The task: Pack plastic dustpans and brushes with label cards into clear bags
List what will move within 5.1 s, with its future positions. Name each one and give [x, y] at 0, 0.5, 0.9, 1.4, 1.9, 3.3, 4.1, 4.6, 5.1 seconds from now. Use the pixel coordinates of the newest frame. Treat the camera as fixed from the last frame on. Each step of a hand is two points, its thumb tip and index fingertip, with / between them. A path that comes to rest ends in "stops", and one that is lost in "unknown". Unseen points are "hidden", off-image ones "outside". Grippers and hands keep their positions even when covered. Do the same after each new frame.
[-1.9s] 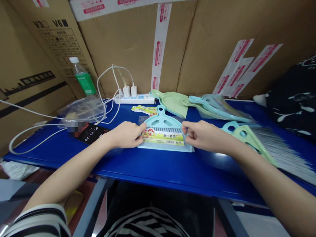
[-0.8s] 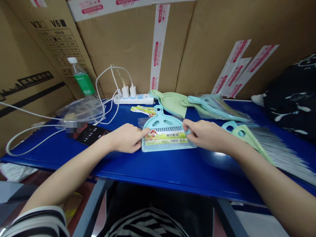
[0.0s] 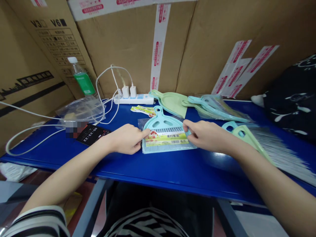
bagged blue dustpan and brush set: [166, 133] [166, 132] [165, 130] [162, 124] [166, 121] [218, 99] [215, 98] [213, 98] [212, 98]
left hand: [139, 141]/[144, 138] [141, 141]/[143, 138] [140, 140]/[145, 139] [151, 144]/[153, 145] [156, 142]/[160, 143] [153, 143]/[153, 143] stops
right hand: [190, 134]/[186, 134] [189, 130]/[187, 131] [185, 123]/[185, 120] [177, 119]/[173, 111] [168, 133]/[163, 120] [231, 103]/[230, 97] unknown

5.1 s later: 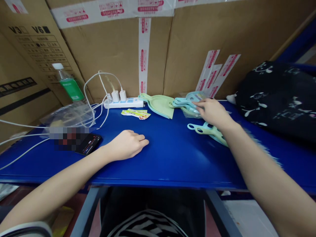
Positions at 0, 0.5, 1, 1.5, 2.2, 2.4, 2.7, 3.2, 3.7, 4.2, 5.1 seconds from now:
green dustpan: [161, 105] [161, 105] [161, 105] [162, 104] [160, 104] [160, 107] [153, 120] [149, 134] [150, 136] [152, 136] [156, 139]
green brush with grey bristles: [221, 136] [221, 136] [221, 136] [221, 136] [239, 137] [239, 137] [230, 137] [199, 131] [194, 139] [182, 141] [173, 142]
left hand: [143, 145]/[143, 145] [143, 145]/[144, 145] [144, 137]/[146, 135] [157, 112]/[159, 115] [158, 109]/[161, 111] [155, 114]/[159, 115] [146, 133]/[151, 134] [148, 151]/[151, 152] [151, 153]/[149, 157] [157, 158]/[154, 160] [128, 127]/[131, 127]
right hand: [195, 107]/[188, 106] [188, 111]/[187, 103] [188, 109]/[189, 101] [191, 112]/[187, 114] [197, 129]/[196, 128] [195, 126]/[194, 126] [191, 124]/[188, 124] [172, 131]/[169, 131] [172, 133]/[167, 130] [162, 134]/[159, 134] [157, 147]/[152, 135]

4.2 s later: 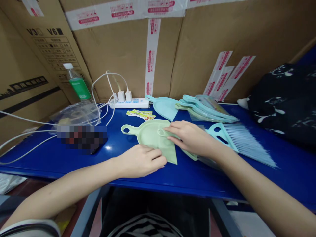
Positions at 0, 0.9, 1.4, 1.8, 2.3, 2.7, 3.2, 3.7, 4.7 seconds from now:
green dustpan: [157, 138] [160, 141] [160, 141] [161, 142] [168, 147] [169, 147] [169, 145] [169, 145] [165, 144]
green brush with grey bristles: [192, 146] [182, 146] [180, 146] [182, 147] [173, 147] [167, 145] [166, 144] [165, 145] [161, 143]
left hand: [162, 161]/[158, 163] [133, 128]/[136, 127] [130, 132]/[132, 130] [130, 131]/[131, 130] [134, 132]/[144, 127] [141, 131]/[145, 133] [148, 133]/[148, 137] [149, 135]/[150, 136] [144, 136]/[146, 137]
right hand: [168, 136]/[164, 136] [162, 149]/[157, 137] [171, 153]/[161, 136] [173, 144]/[171, 143] [164, 142]/[165, 141] [157, 146]/[155, 139] [156, 151]/[151, 129] [156, 151]/[150, 129] [170, 163]/[158, 130]

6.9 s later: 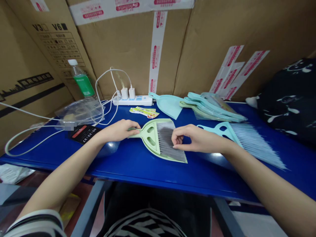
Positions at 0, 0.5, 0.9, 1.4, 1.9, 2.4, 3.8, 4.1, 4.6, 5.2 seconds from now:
yellow label card: [146, 112] [146, 112] [146, 112] [146, 112] [151, 113] [151, 114] [164, 126] stops
left hand: [140, 132]/[139, 135] [140, 132]/[140, 136] [139, 132]/[139, 137] [141, 124]/[143, 125] [147, 118]/[148, 115] [147, 117]/[146, 117] [156, 135]/[159, 137] [156, 136]/[161, 137] [157, 135]/[161, 136] [158, 136]/[163, 135]
right hand: [173, 147]/[178, 149] [175, 152]/[182, 154] [173, 155]/[181, 155] [171, 149]/[172, 151] [169, 150]/[165, 145] [164, 146]/[164, 150] [170, 153]/[179, 152] [171, 158]/[180, 156] [177, 160]/[186, 157] [176, 149]/[181, 151]

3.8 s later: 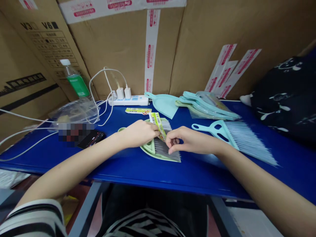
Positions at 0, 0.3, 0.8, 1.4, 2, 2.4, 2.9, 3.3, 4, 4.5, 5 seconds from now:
yellow label card: [159, 126] [159, 127] [160, 127] [160, 128] [163, 134] [163, 136] stops
left hand: [152, 135]/[155, 137] [152, 136]/[157, 137] [152, 136]/[157, 137] [154, 136]/[159, 136] [159, 145]/[166, 146] [163, 149]/[165, 148] stops
right hand: [164, 154]/[173, 152] [165, 159]/[175, 156] [171, 161]/[180, 157] [171, 149]/[176, 151] [175, 149]/[180, 152] [176, 150]/[181, 151] [174, 145]/[181, 148] [173, 147]/[178, 148] [173, 152]/[178, 152] [173, 146]/[176, 148] [171, 152]/[175, 153]

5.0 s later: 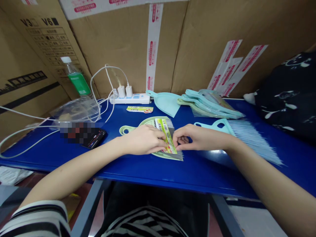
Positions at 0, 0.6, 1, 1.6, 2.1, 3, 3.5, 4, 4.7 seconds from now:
right hand: [174, 151]/[177, 151] [180, 150]/[184, 150] [179, 148]/[183, 148] [177, 145]/[181, 146] [176, 149]/[178, 151] [179, 150]/[180, 152] [176, 154]/[178, 153] [176, 151]/[179, 154] [173, 155]/[177, 154]

